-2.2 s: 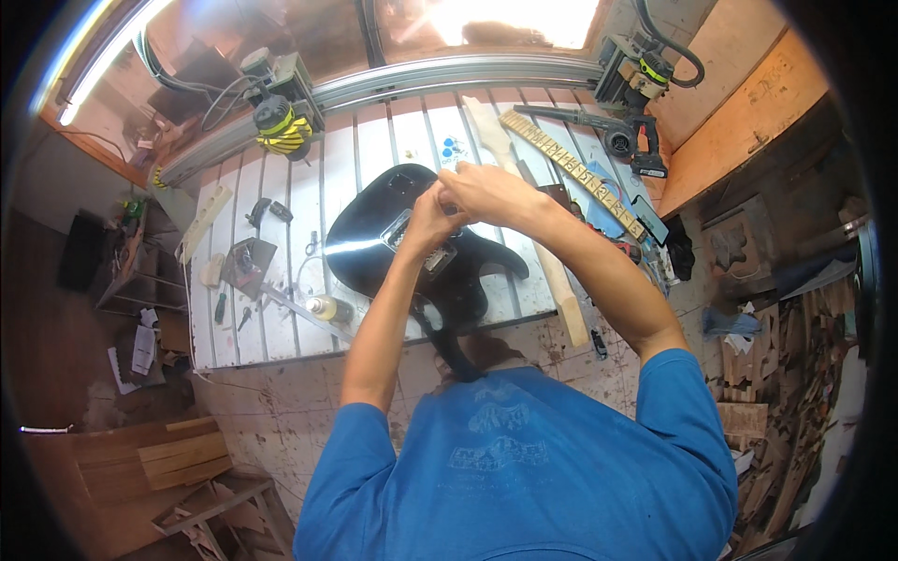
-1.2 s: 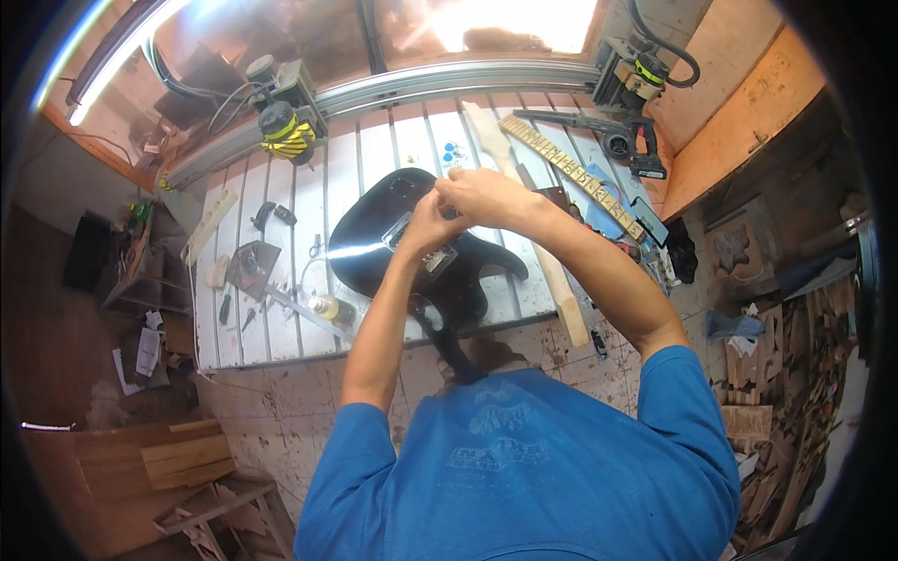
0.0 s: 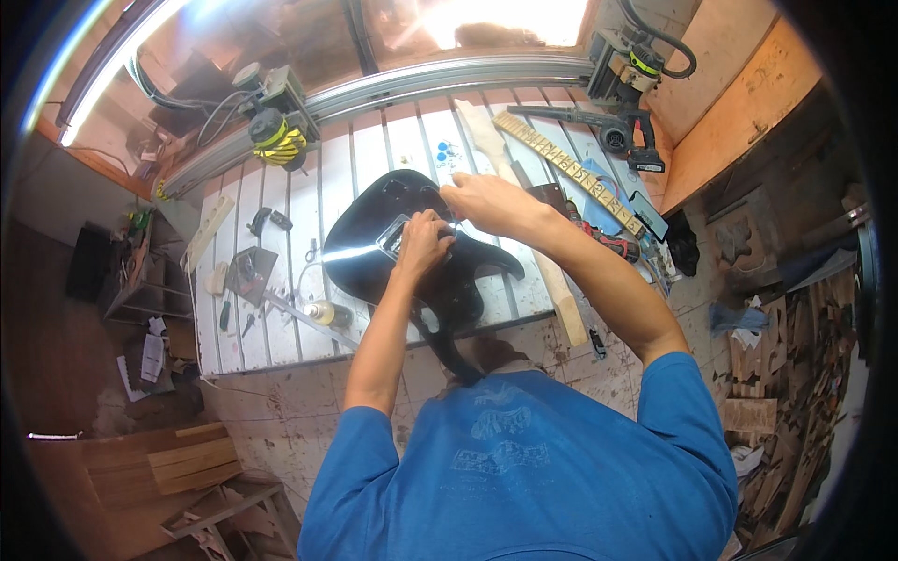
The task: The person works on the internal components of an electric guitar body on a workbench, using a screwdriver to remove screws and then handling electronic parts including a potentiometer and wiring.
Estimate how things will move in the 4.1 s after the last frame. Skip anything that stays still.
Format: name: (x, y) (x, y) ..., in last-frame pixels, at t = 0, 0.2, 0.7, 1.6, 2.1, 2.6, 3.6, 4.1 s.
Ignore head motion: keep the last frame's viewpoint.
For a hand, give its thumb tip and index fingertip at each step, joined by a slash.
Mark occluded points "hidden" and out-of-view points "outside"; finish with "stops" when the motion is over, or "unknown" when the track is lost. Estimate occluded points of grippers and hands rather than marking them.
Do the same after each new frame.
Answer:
red-handled screwdriver: (457, 216) (477, 215) (538, 232) (548, 246) (556, 260) (551, 254) stops
left hand: (452, 240)/(449, 232) (453, 237)/(449, 234) (447, 235)/(447, 232) (445, 222)/(445, 212) (442, 228)/(439, 220) (451, 228)/(448, 223) (438, 198)/(438, 191) (453, 177)/(440, 184)
right hand: (470, 210)/(461, 210) (496, 208)/(492, 207) (551, 235)/(555, 230) (560, 250)/(565, 246) (572, 264)/(577, 263) (566, 258)/(572, 256) stops

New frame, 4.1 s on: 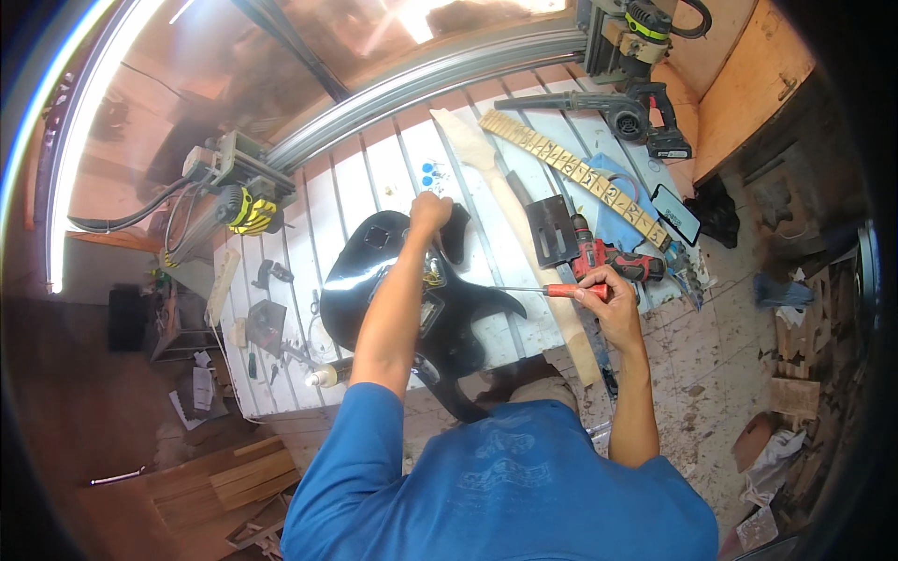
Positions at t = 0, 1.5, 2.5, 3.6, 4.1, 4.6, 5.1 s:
red-handled screwdriver: (557, 290) (535, 309) hidden hidden (534, 313) stops
yellow guitar wiring: (432, 275) (432, 275) (421, 273) (417, 268) stops
left hand: (446, 199)/(435, 206) (438, 274)/(430, 266) (405, 262)/(405, 263) (427, 279)/(421, 275) (417, 281)/(416, 275) (417, 277)/(415, 267) (423, 277)/(420, 270)
right hand: (577, 293)/(583, 290) (540, 309)/(552, 308) (442, 285)/(441, 262) (425, 255)/(432, 257) (432, 280)/(437, 260) (437, 271)/(438, 264) (438, 271)/(441, 266)

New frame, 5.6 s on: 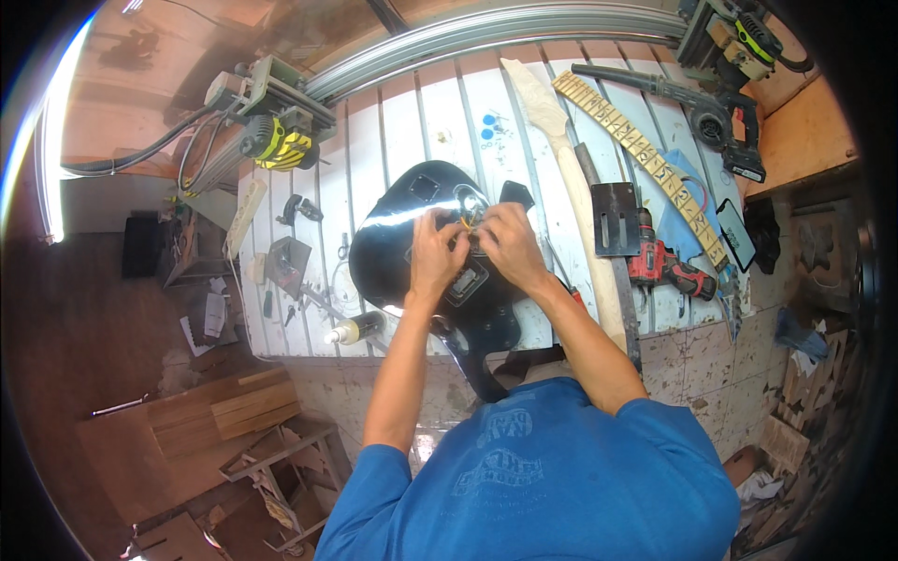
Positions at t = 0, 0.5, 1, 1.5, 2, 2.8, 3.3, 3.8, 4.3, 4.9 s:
green potentiometer: hidden (482, 236) (480, 231) (472, 233) (497, 213) (504, 218) stops
yellow guitar wiring: (466, 224) (467, 232) (468, 232) (462, 235) (479, 231) (494, 232) (493, 226) (496, 224) (492, 227) (489, 229)
left hand: (466, 237)/(462, 227) (463, 236)/(464, 232) (468, 235)/(467, 227) (456, 227)/(450, 227) (458, 223)/(456, 215) (494, 233)/(490, 226) (488, 231)/(488, 226) (493, 230)/(489, 226) (488, 233)/(483, 228) (482, 239)/(476, 234)
right hand: (483, 235)/(486, 230) (479, 247)/(487, 232) (480, 243)/(482, 219) (478, 235)/(471, 218) (502, 222)/(497, 201) (505, 234)/(512, 216) (505, 231)/(519, 214) (503, 232)/(507, 215) (500, 236)/(497, 219) (511, 233)/(507, 215)

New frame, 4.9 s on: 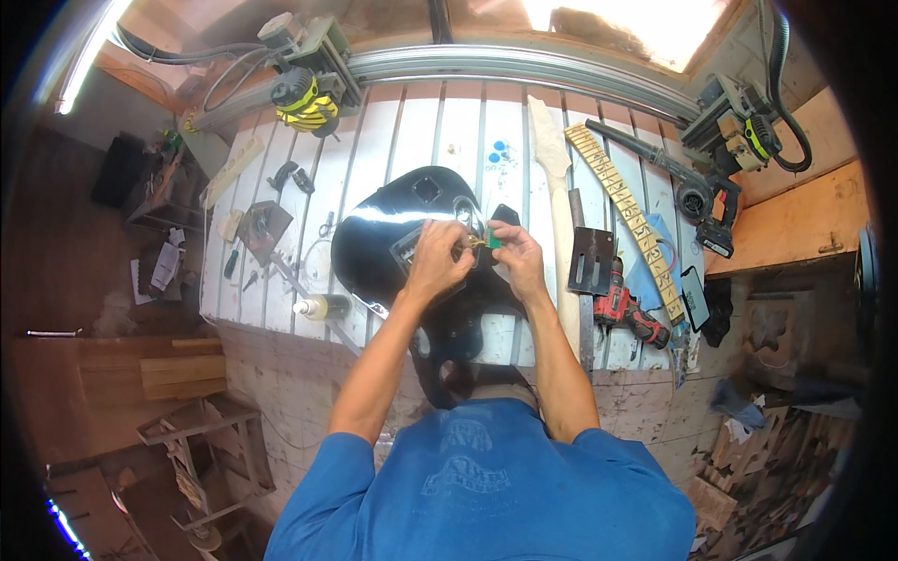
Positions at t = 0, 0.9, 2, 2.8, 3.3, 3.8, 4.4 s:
left hand: (468, 250)/(463, 244) (472, 246)/(471, 239) (474, 245)/(471, 235) (466, 231)/(457, 226) (466, 243)/(470, 239) (468, 243)/(465, 241) (465, 240)/(460, 237)
right hand: (494, 252)/(494, 234) (492, 251)/(489, 234) (492, 251)/(487, 232) (484, 250)/(482, 227) (485, 247)/(485, 225) (486, 250)/(482, 226) (475, 253)/(474, 226)

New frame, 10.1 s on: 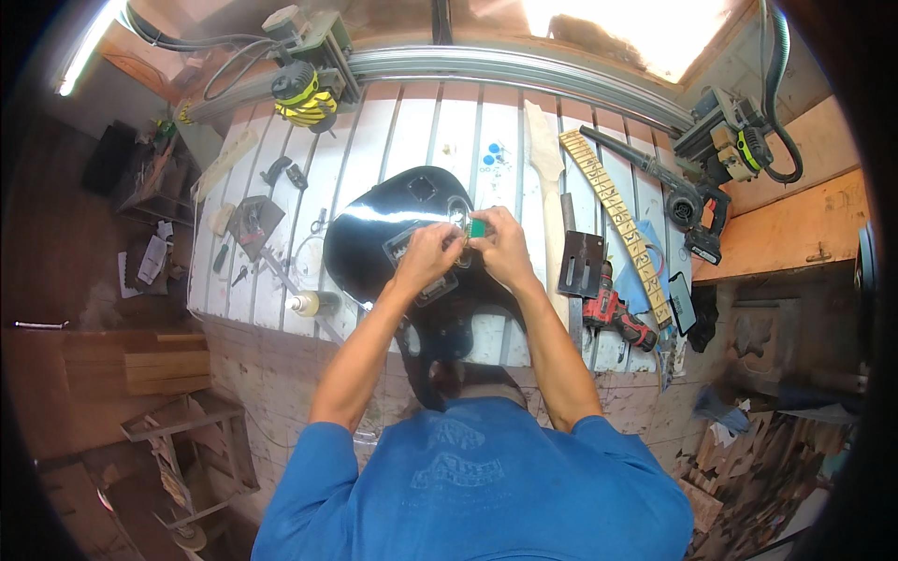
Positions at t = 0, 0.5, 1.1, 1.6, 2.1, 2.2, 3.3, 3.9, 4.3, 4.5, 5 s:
green potentiometer: (477, 227) (478, 230) (502, 223) (525, 268) (514, 271) (492, 255) hidden hidden hidden hidden hidden
left hand: (459, 240)/(458, 234) (458, 244)/(457, 240) (420, 218)/(422, 212) (460, 255)/(455, 248) (460, 263)/(454, 256) (458, 262)/(453, 255) (452, 236)/(450, 232) stops
right hand: (470, 244)/(469, 219) (469, 248)/(470, 223) (494, 242)/(491, 212) (536, 279)/(528, 257) (495, 267)/(498, 262) (488, 259)/(488, 250) (465, 243)/(469, 233) stops

